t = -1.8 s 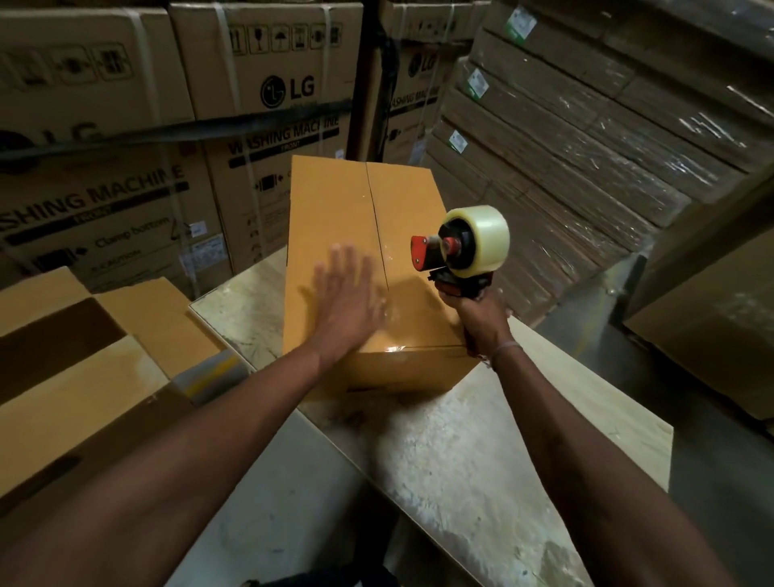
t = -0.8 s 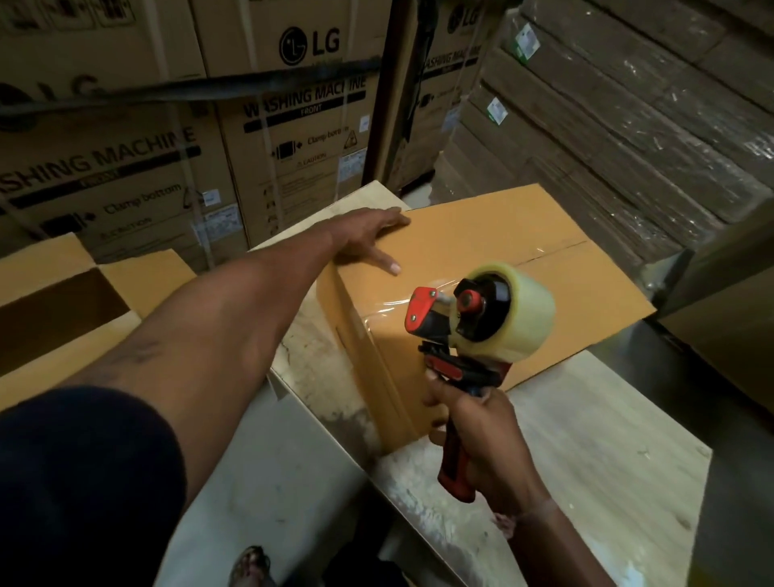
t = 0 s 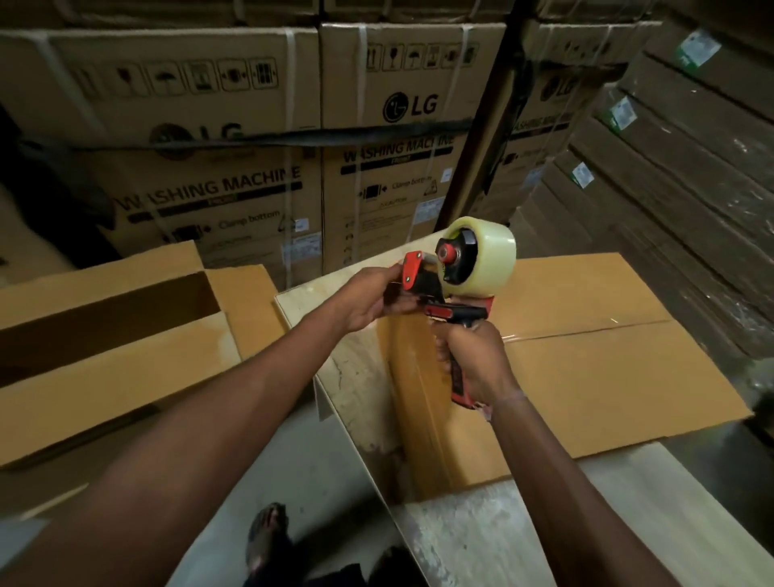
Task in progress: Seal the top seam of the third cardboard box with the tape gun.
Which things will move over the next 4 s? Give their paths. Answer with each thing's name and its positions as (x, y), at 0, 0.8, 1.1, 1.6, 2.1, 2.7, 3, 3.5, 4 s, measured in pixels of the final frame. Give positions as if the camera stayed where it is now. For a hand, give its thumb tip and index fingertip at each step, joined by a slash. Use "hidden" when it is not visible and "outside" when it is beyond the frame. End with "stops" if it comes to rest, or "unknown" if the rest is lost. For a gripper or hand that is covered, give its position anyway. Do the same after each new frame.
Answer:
red and black tape gun: (460, 288) (430, 267) (428, 282) (431, 306) (425, 307) (425, 289) (419, 276) (428, 327) (426, 329)
left hand: (408, 269)/(418, 282) (387, 264)/(398, 261) (389, 260)/(385, 266) (392, 264)/(388, 274) (384, 281)/(386, 281) (403, 257)/(401, 260) (402, 250)/(403, 250) (402, 241)/(402, 246) (419, 263)/(411, 242)
right hand: (432, 325)/(434, 331) (406, 301)/(412, 308) (409, 319)/(416, 326) (411, 352)/(416, 359) (401, 337)/(411, 351) (402, 326)/(410, 338) (401, 304)/(409, 318) (416, 374)/(419, 381) (412, 374)/(420, 383)

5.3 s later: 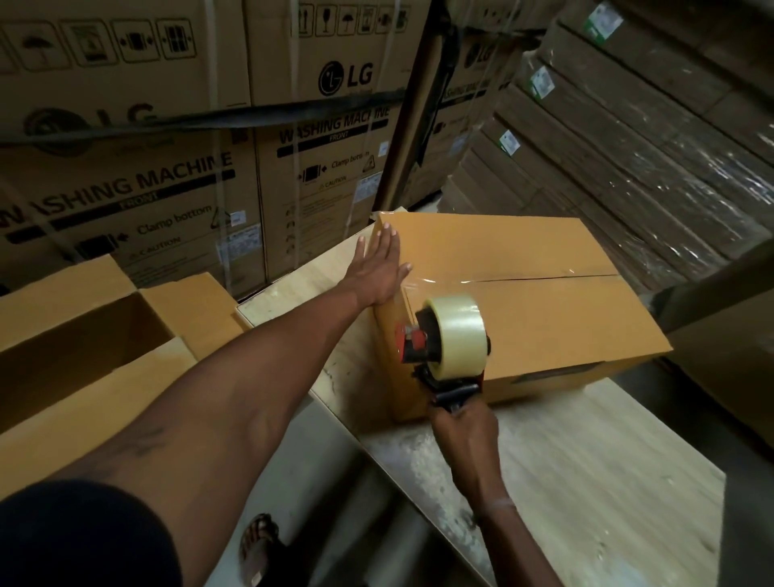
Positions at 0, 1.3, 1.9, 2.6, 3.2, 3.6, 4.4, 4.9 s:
red and black tape gun: (446, 353) (456, 452) (443, 443) (435, 445) (530, 381) (506, 305) (514, 308) (515, 310)
left hand: (407, 262)/(392, 230) (426, 274)/(400, 242) (457, 296)/(410, 255) (464, 310)/(431, 268) (455, 299)/(432, 262) (426, 288)/(394, 265) (453, 381)/(437, 311) (452, 392)/(440, 325)
right hand: (428, 402)/(431, 397) (432, 495)/(437, 502) (419, 482)/(424, 489) (440, 503)/(443, 504) (488, 409)/(486, 416) (468, 342)/(475, 350) stops

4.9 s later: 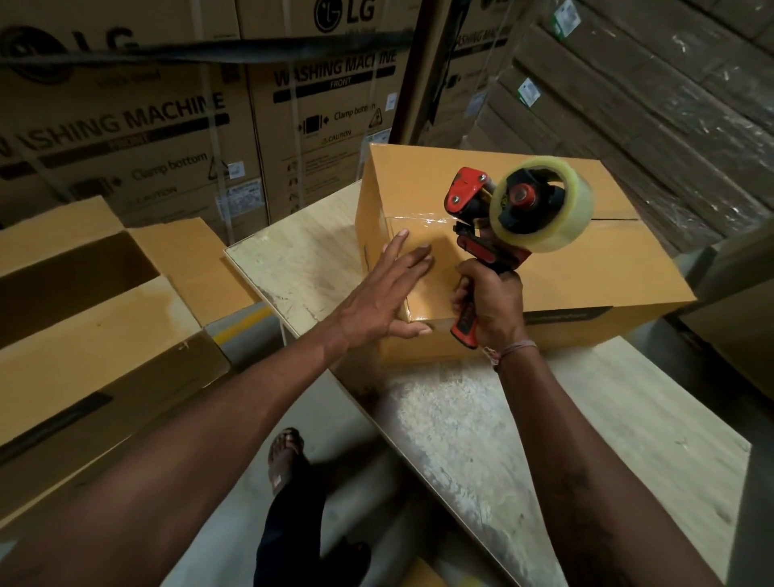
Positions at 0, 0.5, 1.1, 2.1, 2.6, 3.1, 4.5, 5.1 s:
closed orange-brown cardboard box: (514, 248) (514, 248) (514, 248) (514, 248) (514, 248) (503, 233) (418, 260) (414, 237)
red and black tape gun: (505, 232) (505, 232) (460, 182) (456, 170) (453, 169) (571, 182) (609, 199) (592, 162)
left hand: (434, 326)/(425, 257) (425, 349)/(429, 253) (382, 233)/(371, 210) (397, 144)/(345, 101) (392, 135)/(382, 144) (464, 163)/(448, 126) (470, 188)/(468, 167) (539, 147)/(540, 159)
right hand: (459, 270)/(464, 280) (460, 270)/(466, 279) (424, 226)/(429, 226) (411, 202)/(412, 208) (410, 203)/(408, 201) (528, 208)/(527, 206) (572, 232)/(573, 242) (559, 191)/(560, 202)

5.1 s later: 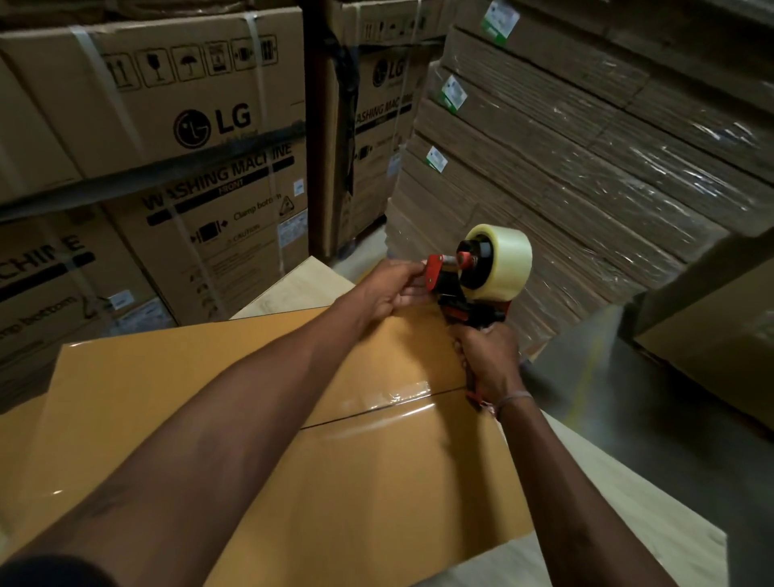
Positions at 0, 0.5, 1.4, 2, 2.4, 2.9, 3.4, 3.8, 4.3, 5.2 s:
red and black tape gun: (479, 288) (468, 274) (475, 287) (486, 321) (481, 324) (473, 327) (499, 373) (496, 373) (526, 427) (495, 395)
left hand: (425, 268)/(432, 275) (425, 259)/(433, 276) (417, 279)/(420, 275) (427, 287)/(420, 284) (414, 282)/(413, 282) (437, 297)/(426, 296) (441, 294)/(426, 294) (454, 311)/(425, 302) (453, 312)/(423, 301) (451, 329)/(409, 290)
right hand: (451, 324)/(456, 334) (448, 319)/(450, 327) (454, 334)/(459, 340) (468, 372)/(474, 385) (464, 370)/(468, 380) (465, 368)/(469, 378) (488, 431)/(496, 445) (487, 430)/(495, 444) (513, 485)/(531, 502) (493, 452)/(504, 463)

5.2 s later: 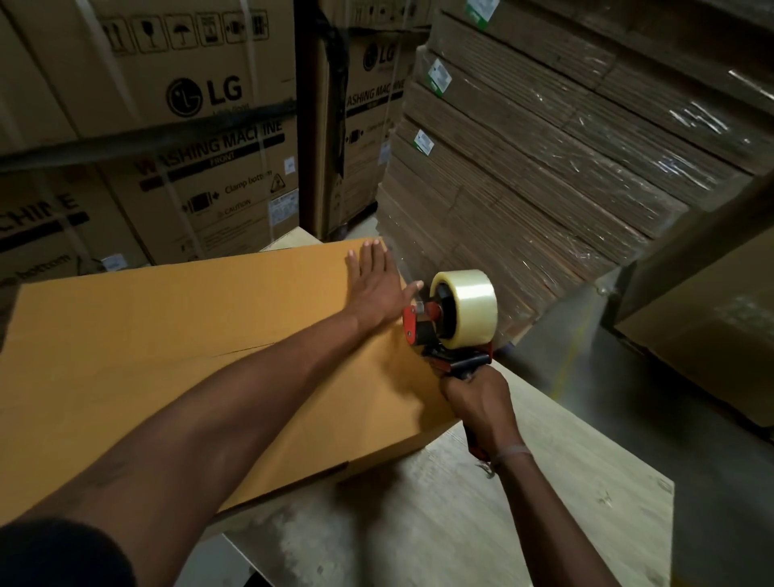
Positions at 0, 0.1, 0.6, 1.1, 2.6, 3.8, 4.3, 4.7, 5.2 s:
red and black tape gun: (451, 329) (452, 328) (483, 367) (483, 387) (480, 442) (543, 374) (504, 333) (489, 311) (473, 289)
left hand: (419, 279)/(383, 246) (419, 280)/(384, 248) (420, 288)/(386, 251) (428, 301)/(393, 263) (479, 353)/(462, 310) (466, 336)/(465, 309) (440, 332)/(432, 327) (419, 297)/(409, 292) (403, 265)/(387, 262)
right hand: (448, 382)/(455, 386) (449, 382)/(449, 385) (469, 429)/(482, 435) (479, 458)/(495, 467) (478, 493)/(478, 501) (485, 395)/(490, 417) (451, 349)/(447, 356) (440, 323)/(434, 332) (423, 302)/(420, 306)

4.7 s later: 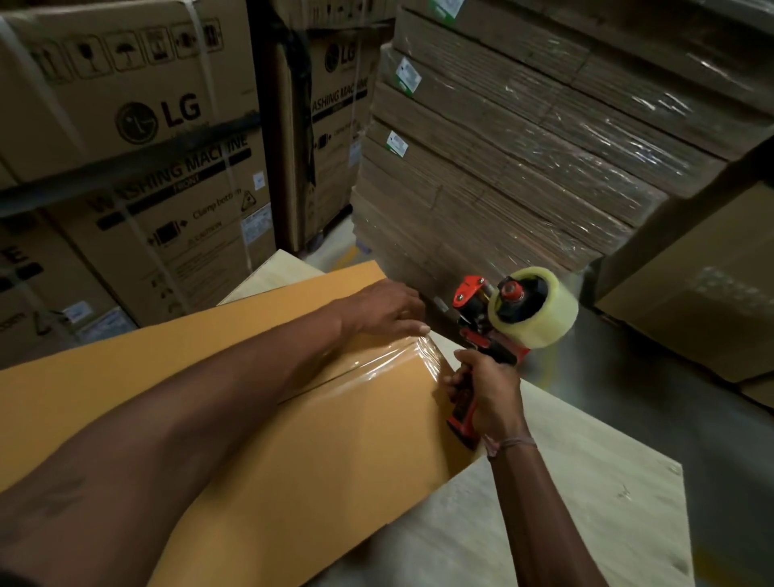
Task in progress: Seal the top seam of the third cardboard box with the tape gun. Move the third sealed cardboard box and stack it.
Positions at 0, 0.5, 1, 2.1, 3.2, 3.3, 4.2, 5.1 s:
closed orange-brown cardboard box: (230, 424) (230, 424) (230, 424) (230, 424) (230, 424) (230, 424) (244, 436) outside
red and black tape gun: (502, 332) (478, 305) (476, 302) (547, 374) (529, 490) stops
left hand: (430, 326)/(416, 319) (408, 293)/(389, 289) (402, 293)/(381, 275) (464, 405)/(465, 357) (454, 493)/(472, 439) (448, 506)/(463, 449) (238, 360)/(220, 306) outside/(147, 467)
right hand: (459, 356)/(456, 368) (435, 332)/(434, 338) (433, 332)/(433, 337) (514, 394)/(510, 395) (503, 506)/(516, 508) (498, 498)/(513, 501) (245, 540)/(327, 507) outside

